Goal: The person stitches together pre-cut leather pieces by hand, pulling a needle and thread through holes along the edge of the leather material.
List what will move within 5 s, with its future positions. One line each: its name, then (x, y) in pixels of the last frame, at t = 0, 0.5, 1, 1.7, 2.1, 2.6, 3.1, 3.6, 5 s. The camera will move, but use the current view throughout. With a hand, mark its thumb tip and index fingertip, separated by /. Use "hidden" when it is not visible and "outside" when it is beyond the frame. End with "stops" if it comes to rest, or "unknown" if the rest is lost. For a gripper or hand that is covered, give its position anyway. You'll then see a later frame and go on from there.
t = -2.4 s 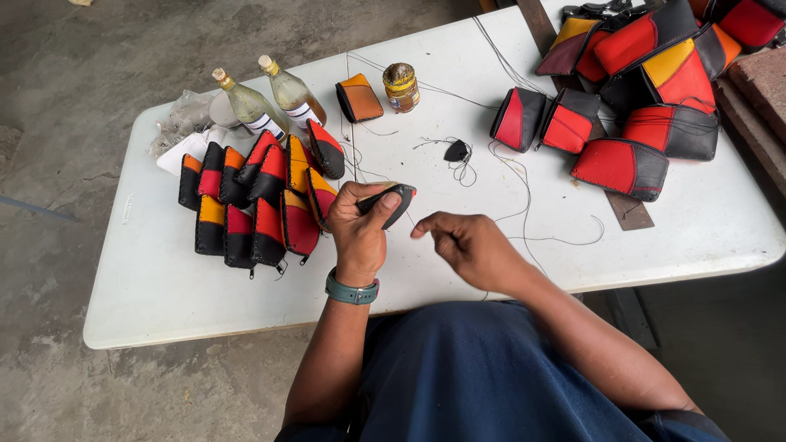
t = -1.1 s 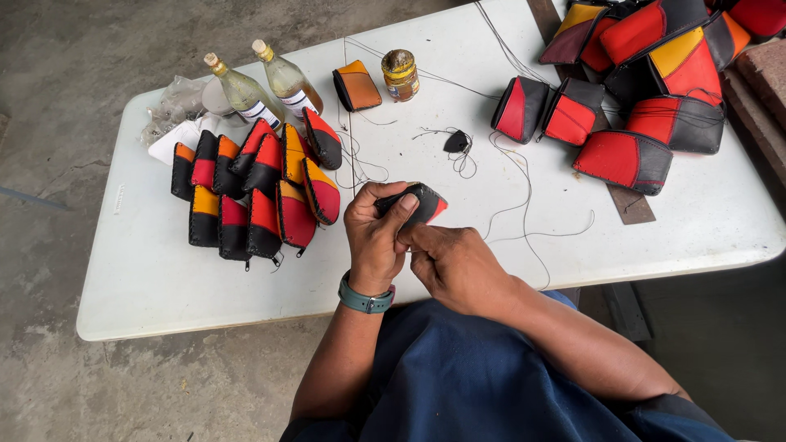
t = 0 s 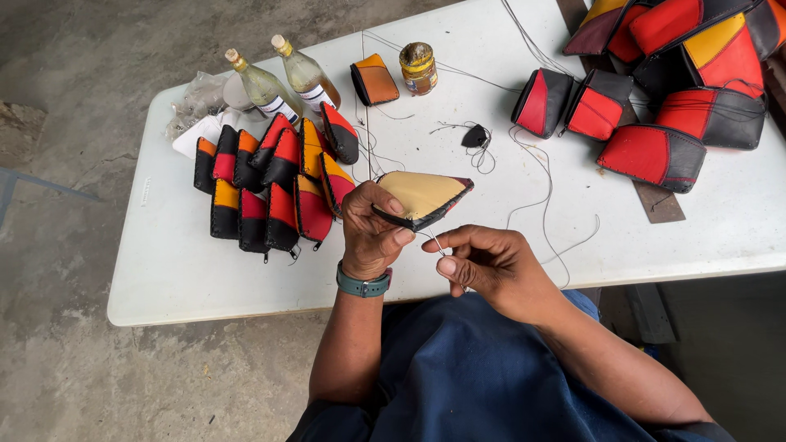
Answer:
cream and maroon leather pouch: (421, 199) (420, 199) (421, 197) (429, 204) (430, 216) (430, 202) (403, 189) (421, 208) (367, 173)
sewing needle with black thread: (440, 248) (439, 252) (442, 247) (453, 220) (454, 244) (485, 232) hidden hidden hidden
left hand: (407, 233)/(392, 209) (413, 233)/(397, 213) (424, 239)/(410, 226) (442, 252)/(433, 230) (428, 220)/(440, 200) (449, 218)/(451, 186) (423, 198)/(419, 171) (437, 229)/(439, 215) (378, 174)/(369, 148)
right hand: (442, 264)/(427, 251) (442, 264)/(427, 254) (441, 259)/(435, 258) (471, 238)/(466, 244) (470, 252)/(470, 252) (492, 236)/(487, 208) (569, 234)/(572, 193) (478, 261)/(454, 243) (441, 206)/(443, 165)

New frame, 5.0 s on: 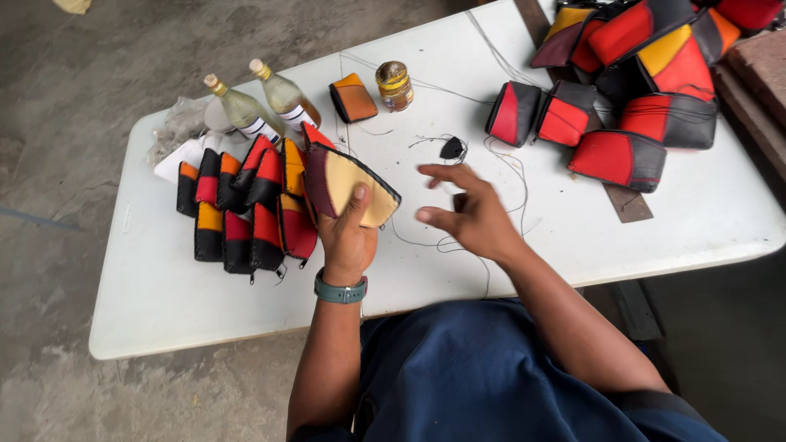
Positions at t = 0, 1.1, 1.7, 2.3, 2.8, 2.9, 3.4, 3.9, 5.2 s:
cream and maroon leather pouch: (349, 188) (384, 172) (381, 174) (383, 179) (393, 183) (390, 183) (417, 194) (396, 195) (413, 202)
sewing needle with black thread: hidden (442, 213) (445, 201) (438, 201) (437, 204) (439, 209) (459, 202) (430, 207) (458, 209)
left hand: (360, 189)/(349, 163) (414, 173)/(401, 158) (413, 171)/(387, 150) (415, 172)/(399, 163) (426, 181)/(411, 170) (420, 182)/(404, 168) (445, 197)/(437, 187) (415, 209)/(409, 184) (449, 233)/(443, 212)
right hand: (422, 216)/(422, 177) (467, 240)/(448, 231) (437, 217)/(439, 211) (436, 208)/(433, 210) (441, 207)/(443, 209) (440, 218)/(442, 211) (458, 215)/(460, 219) (465, 219)/(468, 166) (485, 211)/(478, 224)

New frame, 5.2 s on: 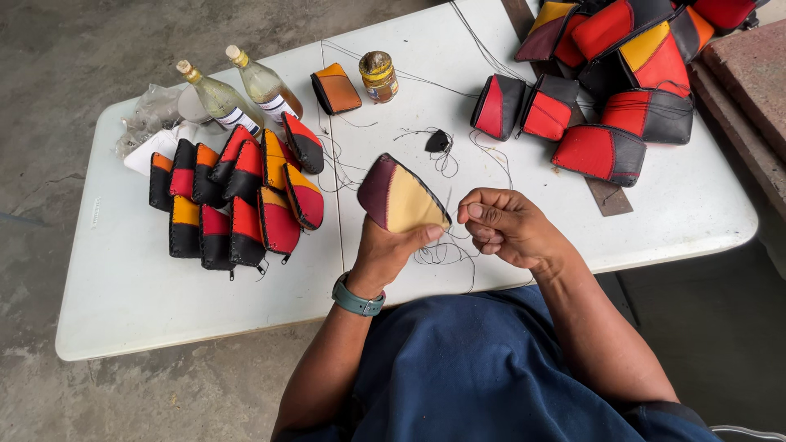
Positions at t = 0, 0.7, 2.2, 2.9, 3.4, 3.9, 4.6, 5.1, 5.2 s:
cream and maroon leather pouch: (402, 196) (383, 190) (388, 198) (380, 192) (406, 203) (342, 169) (364, 171) (380, 173) (384, 171)
sewing needle with black thread: (447, 204) (430, 190) hidden hidden (497, 103) (478, 206) (424, 192) (430, 192) (427, 201)
left hand: (437, 228)/(431, 207) (422, 205)/(417, 198) (423, 222)/(417, 197) (404, 212)/(401, 184) (430, 228)/(425, 196) (372, 167)/(348, 146) (396, 167)/(377, 153) (409, 174)/(396, 160) (409, 176)/(399, 163)
right hand: (474, 206)/(466, 219) (476, 270)/(467, 249) (503, 173)/(491, 169) (462, 242)/(448, 203) (494, 110)/(489, 137) (466, 220)/(463, 203) (425, 204)/(419, 194) (432, 201)/(434, 201) (435, 203)/(433, 202)

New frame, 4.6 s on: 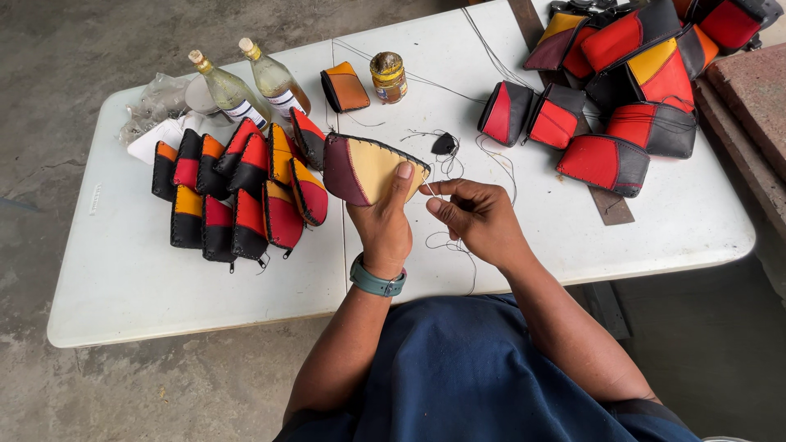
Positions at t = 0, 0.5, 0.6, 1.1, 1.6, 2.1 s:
cream and maroon leather pouch: (372, 169) (388, 171) (392, 170) (402, 178) (409, 183) (387, 179)
sewing needle with black thread: (431, 193) (436, 193) (434, 201) (446, 200) (447, 196) (442, 200)
left hand: (405, 167)/(386, 152) (418, 174)/(404, 160) (418, 176)/(408, 162) (429, 181)/(420, 166) (428, 183)/(423, 171) (416, 178)/(397, 159)
right hand: (431, 204)/(425, 194) (438, 202)/(440, 202) (441, 204)/(439, 203) (453, 204)/(451, 203) (457, 207)/(451, 202) (447, 210)/(445, 209)

